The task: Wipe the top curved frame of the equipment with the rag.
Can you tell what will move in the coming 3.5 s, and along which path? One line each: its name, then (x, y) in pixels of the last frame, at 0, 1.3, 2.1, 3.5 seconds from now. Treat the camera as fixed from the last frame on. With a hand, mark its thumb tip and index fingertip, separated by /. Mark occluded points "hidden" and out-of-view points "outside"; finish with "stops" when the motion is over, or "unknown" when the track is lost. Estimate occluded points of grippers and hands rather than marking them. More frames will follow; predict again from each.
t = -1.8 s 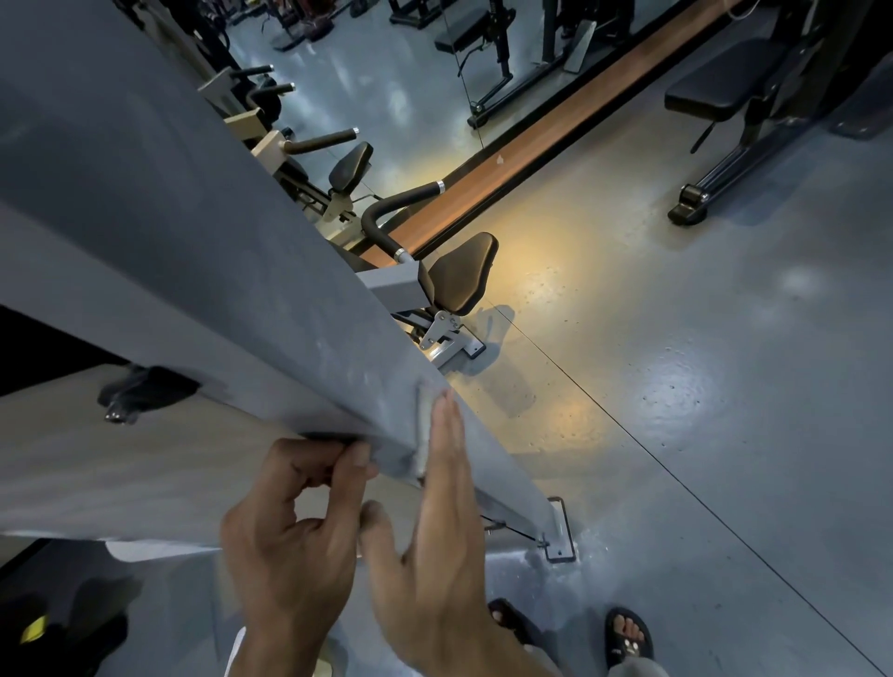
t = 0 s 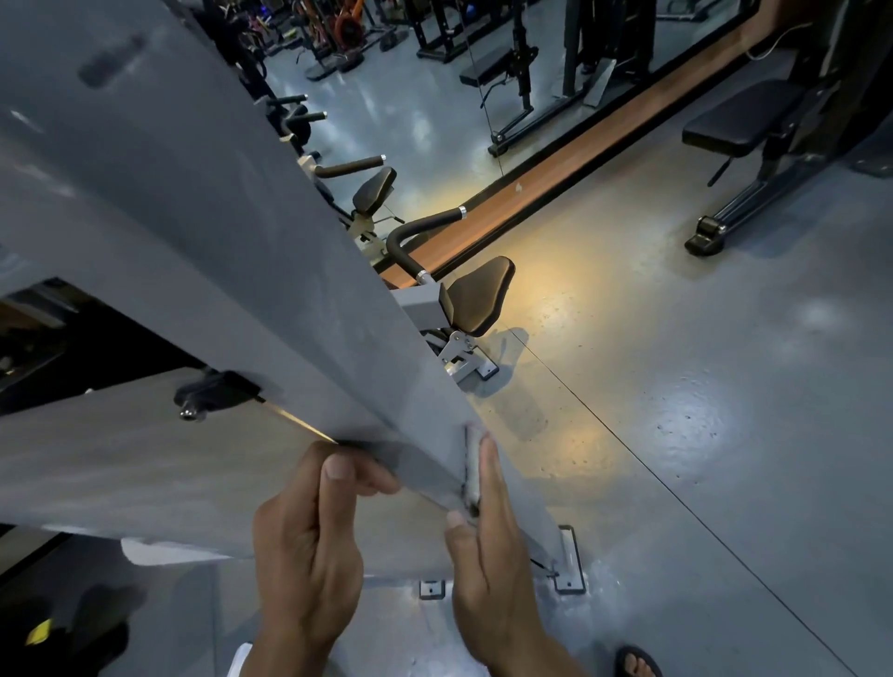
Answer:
grey-purple rag: (473, 468) (472, 408) (510, 464) (408, 336)
left hand: (327, 448)/(383, 481) (376, 462)/(413, 494) (373, 468)/(411, 494) (371, 474)/(409, 498)
right hand: (453, 504)/(493, 427) (475, 434)/(485, 384) (516, 456)/(508, 435) (423, 373)/(424, 300)

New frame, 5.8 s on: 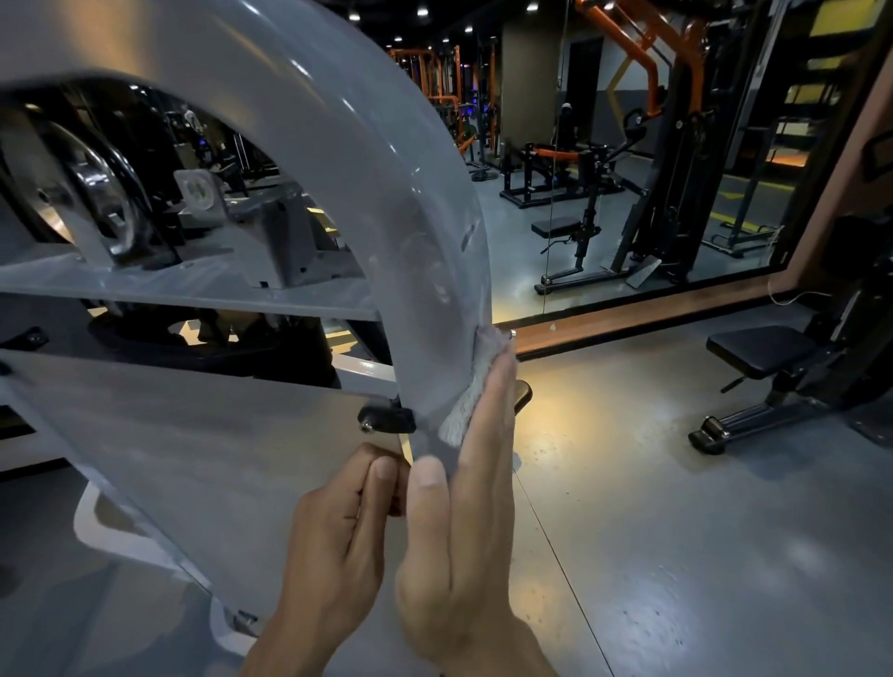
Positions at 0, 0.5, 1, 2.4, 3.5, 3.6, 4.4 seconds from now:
grey-purple rag: hidden hidden (466, 346) (421, 256) (319, 162) (332, 168) (427, 352)

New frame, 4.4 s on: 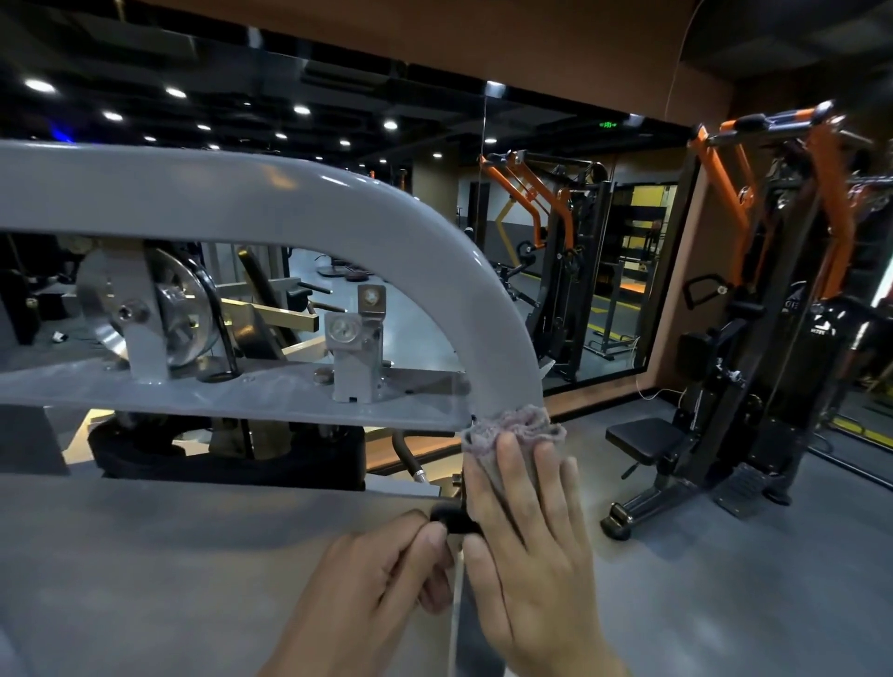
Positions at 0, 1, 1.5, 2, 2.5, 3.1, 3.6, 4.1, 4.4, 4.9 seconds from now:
grey-purple rag: (512, 458) (517, 499) (536, 396) (517, 342) (528, 386) (521, 379) (529, 511) (547, 502) (547, 355) (547, 420)
left hand: (439, 519)/(436, 571) (450, 520)/(454, 565) (470, 511)/(465, 547) (472, 514)/(438, 562) (495, 495)/(488, 477) (496, 504)/(498, 488) (491, 504)/(476, 487) (487, 503)/(476, 484) (489, 504)/(485, 478) (495, 506)/(489, 483)
right hand: (476, 514)/(476, 439) (505, 566)/(511, 493) (538, 448)/(533, 366) (520, 408)/(504, 319) (525, 434)/(508, 348) (517, 427)/(506, 343) (510, 569)/(519, 487) (544, 569)/(532, 472) (586, 384)/(525, 320) (568, 446)/(533, 381)

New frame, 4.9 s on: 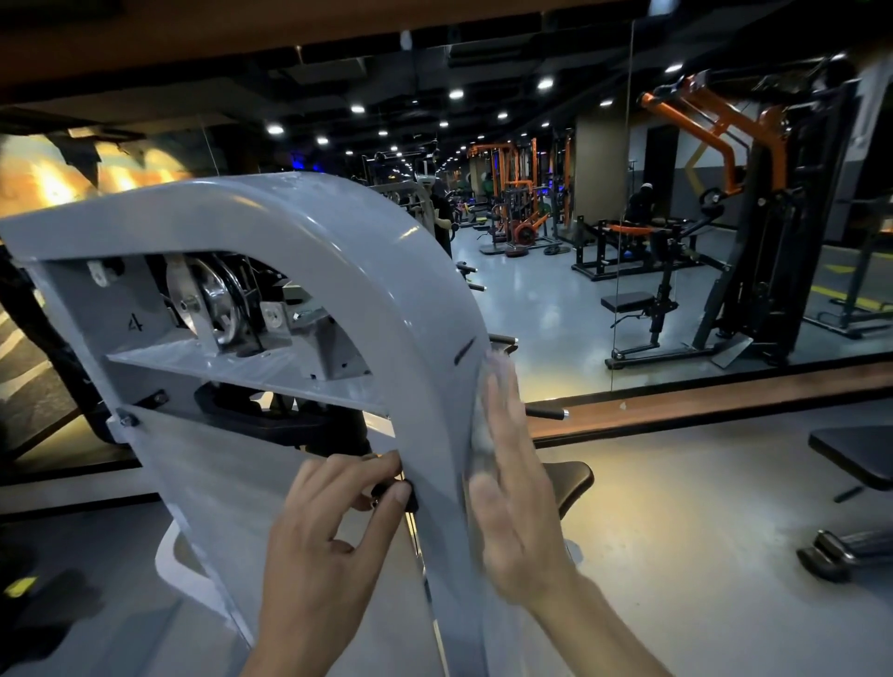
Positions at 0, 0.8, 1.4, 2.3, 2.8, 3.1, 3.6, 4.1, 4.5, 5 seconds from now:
grey-purple rag: (484, 412) (486, 382) (496, 444) (444, 367) (360, 275) (385, 288) (404, 317) (370, 246) (351, 198) (445, 320)
left hand: (405, 492)/(411, 469) (406, 486)/(413, 465) (404, 488)/(407, 465) (391, 470)/(396, 460) (394, 473)/(401, 477) (395, 475)/(400, 473) (387, 476)/(395, 469) (393, 473)/(400, 474) stops
right hand: (483, 443)/(492, 368) (492, 410)/(502, 340) (498, 490)/(517, 416) (422, 434)/(445, 334) (335, 340)/(344, 233) (355, 356)/(370, 246) (382, 397)/(392, 282) (365, 311)/(361, 215) (367, 230)/(348, 168) (438, 379)/(441, 286)

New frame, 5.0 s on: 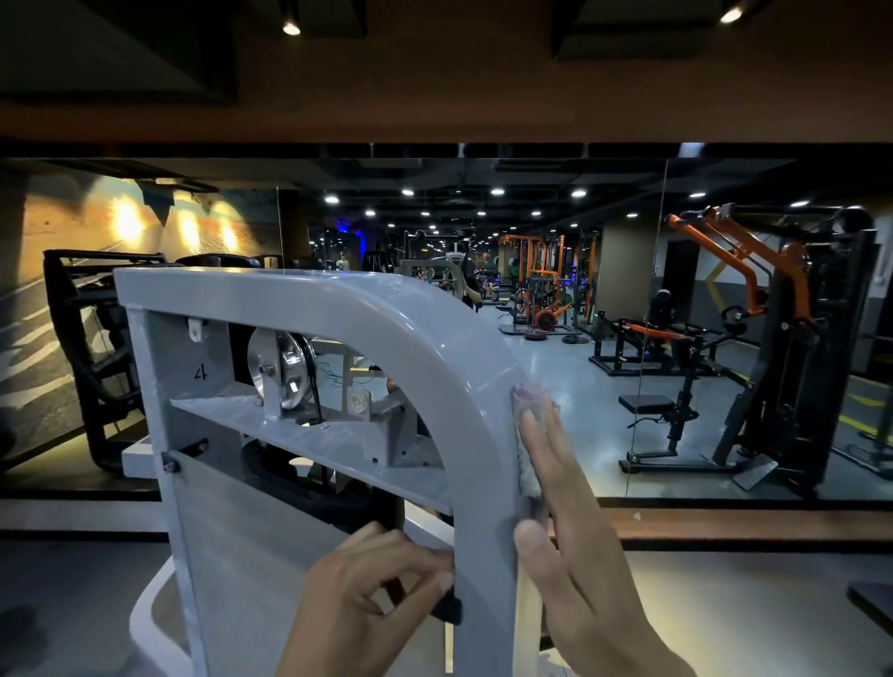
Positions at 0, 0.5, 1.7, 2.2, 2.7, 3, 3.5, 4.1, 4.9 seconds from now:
grey-purple rag: (527, 440) (526, 399) (478, 413) (460, 378) (454, 398) (397, 353) (393, 359) (369, 343) (283, 301)
right hand: (520, 499)/(522, 404) (538, 441)/(531, 371) (434, 503)/(441, 411) (418, 475)/(420, 378) (397, 464)/(418, 383) (357, 412)/(368, 335) (359, 412)/(388, 337) (338, 391)/(372, 317) (254, 354)/(273, 285)

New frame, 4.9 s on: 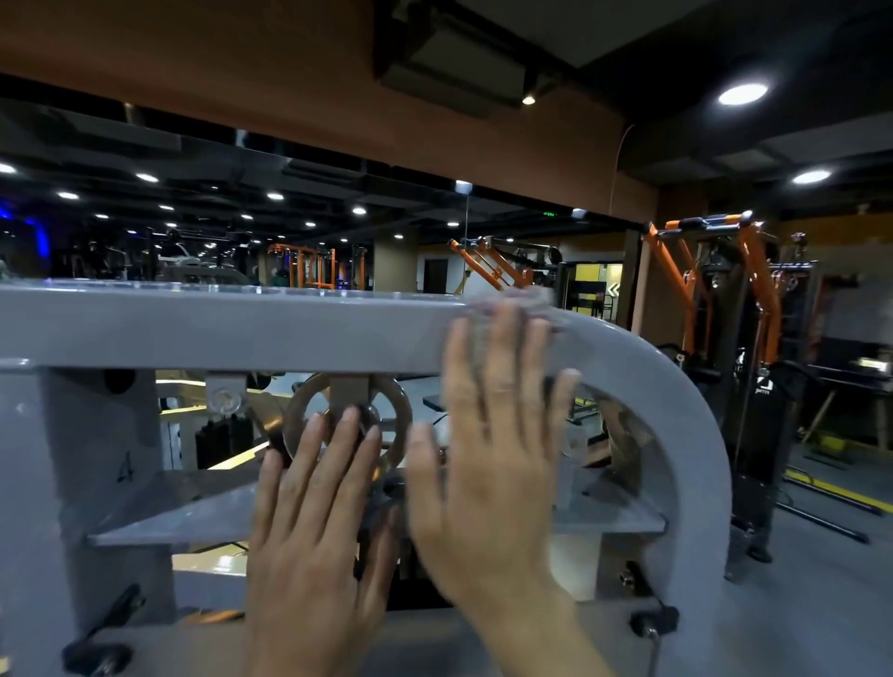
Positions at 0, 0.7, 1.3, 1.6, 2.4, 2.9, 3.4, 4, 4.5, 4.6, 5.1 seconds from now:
grey-purple rag: (505, 335) (601, 362) (600, 344) (490, 328) (486, 328) (394, 325) (267, 310) (146, 327) outside outside outside
left hand: (386, 505)/(366, 428) (387, 505)/(372, 429) (424, 469)/(426, 390) (457, 442)/(450, 360) (484, 429)/(499, 359) (388, 427)/(394, 356) (299, 416)/(275, 331) (156, 438)/(146, 350) (11, 411)/(17, 327) outside outside
right hand: (425, 410)/(478, 315) (517, 423)/(578, 338) (517, 423)/(559, 331) (428, 444)/(439, 334) (533, 443)/(524, 356) (439, 430)/(447, 357) (395, 434)/(447, 352) (369, 441)/(429, 342) (363, 443)/(431, 346) (366, 444)/(425, 347) (208, 464)/(209, 364)

